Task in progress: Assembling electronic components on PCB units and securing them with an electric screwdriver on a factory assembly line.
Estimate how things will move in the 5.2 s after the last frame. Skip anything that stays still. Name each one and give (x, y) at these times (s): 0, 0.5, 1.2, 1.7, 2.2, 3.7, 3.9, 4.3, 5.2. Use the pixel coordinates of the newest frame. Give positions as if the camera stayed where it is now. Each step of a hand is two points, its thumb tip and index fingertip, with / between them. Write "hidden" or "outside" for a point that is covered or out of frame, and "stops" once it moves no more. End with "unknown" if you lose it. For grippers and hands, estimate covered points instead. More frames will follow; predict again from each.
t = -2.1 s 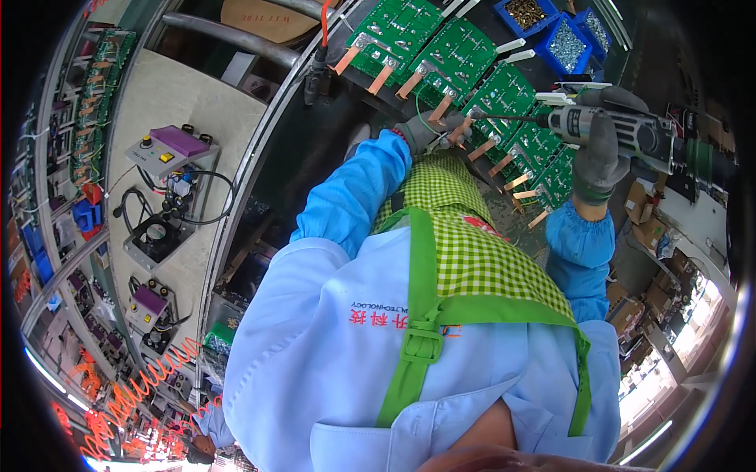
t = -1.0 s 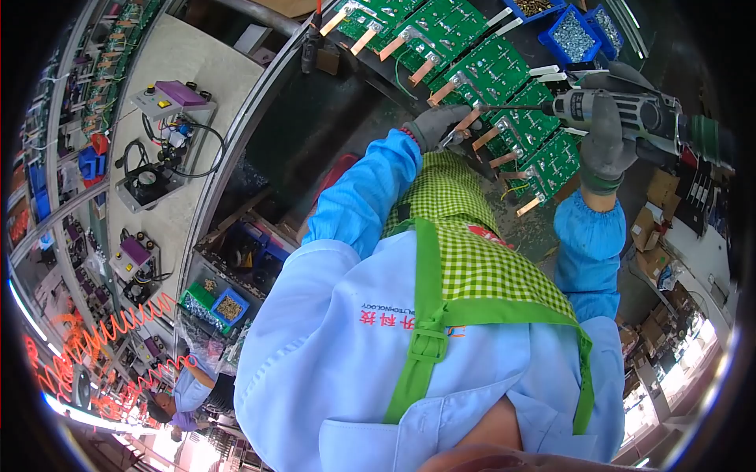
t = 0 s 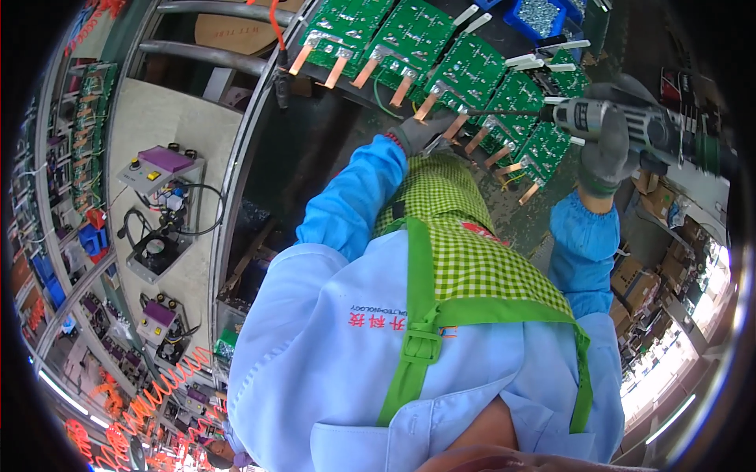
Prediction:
grey electric screwdriver: (624, 125) (630, 152) (629, 145) (625, 144) (645, 183) (637, 170) (638, 164) (653, 168) (639, 199)
small metal wrench: (435, 143) (462, 153) (459, 153) (456, 150) (474, 167) (480, 175) (479, 171) (474, 167) (489, 183)
left hand: (450, 133)/(462, 123) (469, 145)/(482, 135) (473, 128)/(480, 121) (469, 131)/(476, 126) (488, 150)/(495, 145) (494, 143)/(500, 152) (491, 140)/(497, 148) (487, 141)/(494, 142) (504, 160)/(509, 158)
right hand: (614, 115)/(621, 83) (621, 143)/(631, 104) (608, 129)/(623, 107) (614, 133)/(625, 101) (637, 176)/(647, 142) (620, 160)/(630, 135) (624, 160)/(633, 138) (648, 172)/(649, 141) (626, 195)/(637, 161)

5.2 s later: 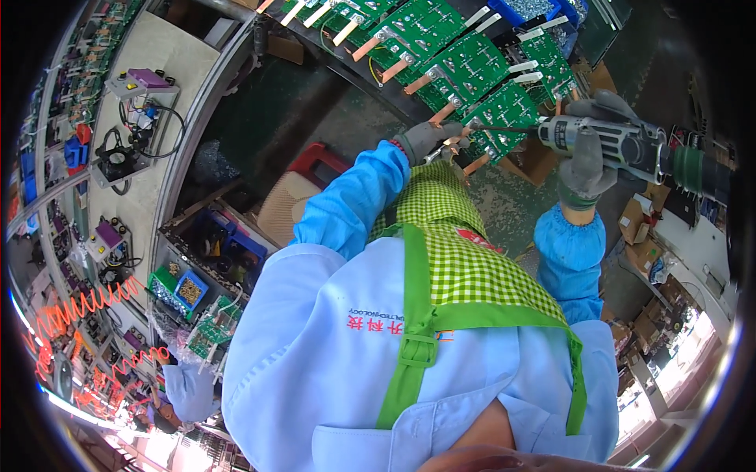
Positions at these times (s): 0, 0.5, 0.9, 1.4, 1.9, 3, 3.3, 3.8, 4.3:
grey electric screwdriver: (606, 142) (603, 147) (608, 146) (631, 191) (620, 187) (690, 104) (670, 81) (672, 87) (668, 76)
small metal wrench: (437, 152) (437, 151) (435, 149) (448, 170) (457, 176) (418, 217) (540, 170) (550, 132) (547, 132)
left hand: (457, 128)/(465, 130) (457, 125)/(464, 120) (451, 126)/(459, 117) (461, 160)/(464, 165) (477, 154)/(483, 164) (443, 194)/(446, 194) (544, 163)/(545, 166) (543, 109)/(544, 99) (538, 105)/(541, 97)
right hand: (583, 127)/(601, 95) (580, 130)/(598, 100) (602, 134)/(610, 103) (617, 174)/(637, 151) (607, 173)/(623, 153) (682, 98)/(683, 84) (659, 80)/(660, 69) (657, 86)/(677, 76) (656, 71)/(660, 70)

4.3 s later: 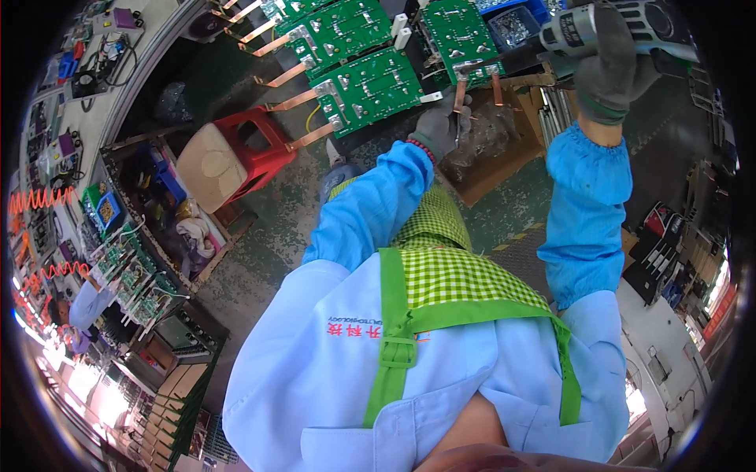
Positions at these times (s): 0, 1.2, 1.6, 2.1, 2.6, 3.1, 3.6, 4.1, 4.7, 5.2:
grey electric screwdriver: (620, 26) (614, 40) (607, 50) (611, 51) (613, 31) (649, 54) (634, 52) (640, 60) stops
small metal wrench: (457, 127) (465, 127) (469, 127) (468, 129) (460, 119) (485, 116) (492, 116) (492, 117) (498, 117) (499, 116)
left hand: (451, 93)/(460, 86) (460, 92)/(467, 85) (460, 92)/(469, 88) (462, 91)/(469, 87) (459, 92)/(464, 85) (488, 100)/(495, 99) (490, 86)/(496, 82) (493, 91)/(495, 84) stops
right hand: (600, 23)/(599, 8) (600, 33)/(602, 8) (610, 46)/(600, 22) (596, 51)/(595, 31) (606, 27)/(609, 3) (640, 48)/(655, 40) (586, 46)/(619, 35) (626, 55)/(632, 40) (634, 48)/(627, 22) (627, 55)/(623, 37)

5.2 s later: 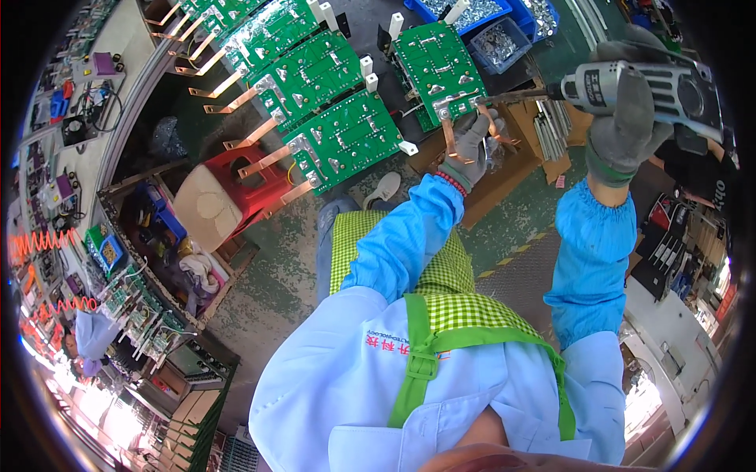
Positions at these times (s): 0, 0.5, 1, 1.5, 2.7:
grey electric screwdriver: (644, 90) (634, 75) outside outside outside
small metal wrench: (488, 149) (483, 146) (440, 208) (262, 247) hidden
left hand: (483, 117)/(486, 111) (481, 116)/(485, 109) (444, 212)/(444, 202) (282, 247)/(281, 232) (145, 185)/(147, 182)
right hand: (632, 84)/(627, 60) (629, 70)/(627, 45) outside outside outside

